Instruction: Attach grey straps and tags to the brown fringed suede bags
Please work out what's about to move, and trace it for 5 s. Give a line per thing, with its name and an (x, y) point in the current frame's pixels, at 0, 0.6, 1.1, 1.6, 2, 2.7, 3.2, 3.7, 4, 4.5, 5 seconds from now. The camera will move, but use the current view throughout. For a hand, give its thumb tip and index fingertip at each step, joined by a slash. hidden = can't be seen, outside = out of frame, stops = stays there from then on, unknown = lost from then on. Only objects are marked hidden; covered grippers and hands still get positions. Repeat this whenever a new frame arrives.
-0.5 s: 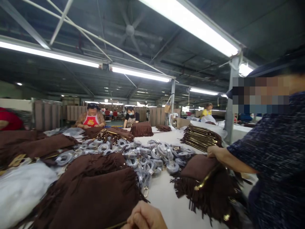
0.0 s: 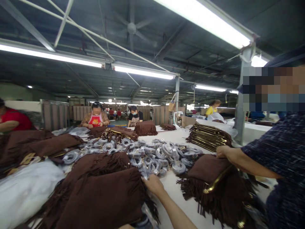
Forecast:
brown fringed suede bag: (102, 200) (112, 201) outside outside outside outside outside outside outside (94, 217) (100, 203)
coiled grey strap with gold clasps: hidden (176, 227) (170, 215) (170, 215) (170, 215) (170, 215) (170, 215) (170, 215) (170, 215) (170, 215) (171, 209)
right hand: (145, 177)/(146, 183) (174, 204)/(181, 214) (157, 196)/(161, 206) unknown

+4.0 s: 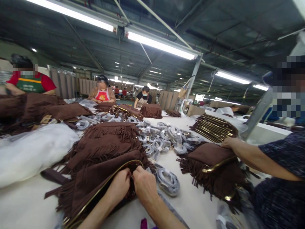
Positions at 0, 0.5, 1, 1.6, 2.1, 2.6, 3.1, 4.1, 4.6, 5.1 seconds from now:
brown fringed suede bag: (101, 184) (108, 172) (114, 163) (114, 190) (112, 185) (109, 183) (106, 188) (102, 187) (102, 188) (105, 187)
coiled grey strap with gold clasps: (167, 181) (167, 181) (170, 177) (101, 159) (76, 179) (102, 192) (96, 206) (107, 195) (113, 194) (123, 193)
left hand: (128, 175)/(133, 180) (130, 173)/(135, 174) (159, 162)/(161, 165) (116, 161)/(109, 177) (108, 166)/(111, 168) (133, 172)/(131, 183) (124, 187)/(122, 194) (130, 171)/(133, 176) (140, 172)/(142, 175) (138, 160)/(139, 164)
right hand: (134, 175)/(133, 179) (137, 175)/(133, 176) (136, 179)/(132, 176) (137, 179)/(135, 184) (136, 179)/(135, 185) (137, 174)/(135, 178) (138, 174)/(138, 177) (140, 178)/(140, 181) (140, 177)/(139, 179) (150, 164)/(149, 163)

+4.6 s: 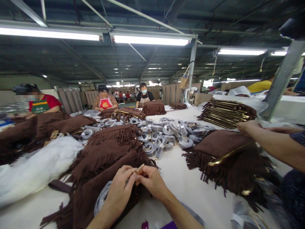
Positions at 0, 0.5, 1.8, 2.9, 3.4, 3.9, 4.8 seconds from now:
brown fringed suede bag: (98, 194) (97, 194) (95, 195) (106, 197) (107, 191) (107, 190) (108, 201)
coiled grey strap with gold clasps: (106, 200) (111, 200) (105, 199) (111, 205) (138, 223) hidden hidden
left hand: (135, 174)/(140, 176) (130, 162)/(134, 166) (138, 170)/(138, 177) (95, 203)/(101, 203) (97, 208)/(102, 214) (88, 216)/(106, 203) outside/(69, 226)
right hand: (137, 179)/(136, 181) (143, 165)/(144, 163) (139, 169)/(140, 170) (121, 219)/(118, 217) outside (109, 206)/(101, 201) (151, 181)/(146, 182)

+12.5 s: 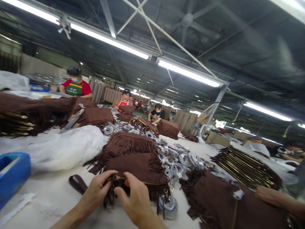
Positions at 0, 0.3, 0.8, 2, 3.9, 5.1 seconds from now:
brown fringed suede bag: (136, 170) (136, 168) (136, 171) (134, 178) (134, 178) (141, 173)
left hand: (111, 181)/(118, 175) (110, 182)/(116, 178) (97, 182)/(107, 180) (65, 167)/(74, 169) unknown
right hand: (118, 189)/(122, 178) (115, 193)/(116, 176) (178, 193)/(170, 182) (97, 217)/(89, 224) (171, 189)/(166, 193) (132, 184)/(135, 186)

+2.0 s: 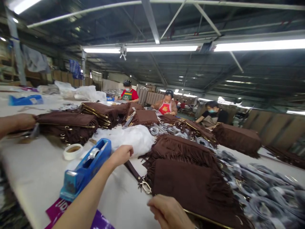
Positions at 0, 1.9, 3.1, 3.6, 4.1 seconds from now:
brown fringed suede bag: (191, 188) (191, 188) (199, 186) (194, 187) (195, 190)
right hand: (154, 209)/(148, 212) outside (189, 194)/(193, 198) (180, 190)/(179, 191) (179, 195)/(178, 199)

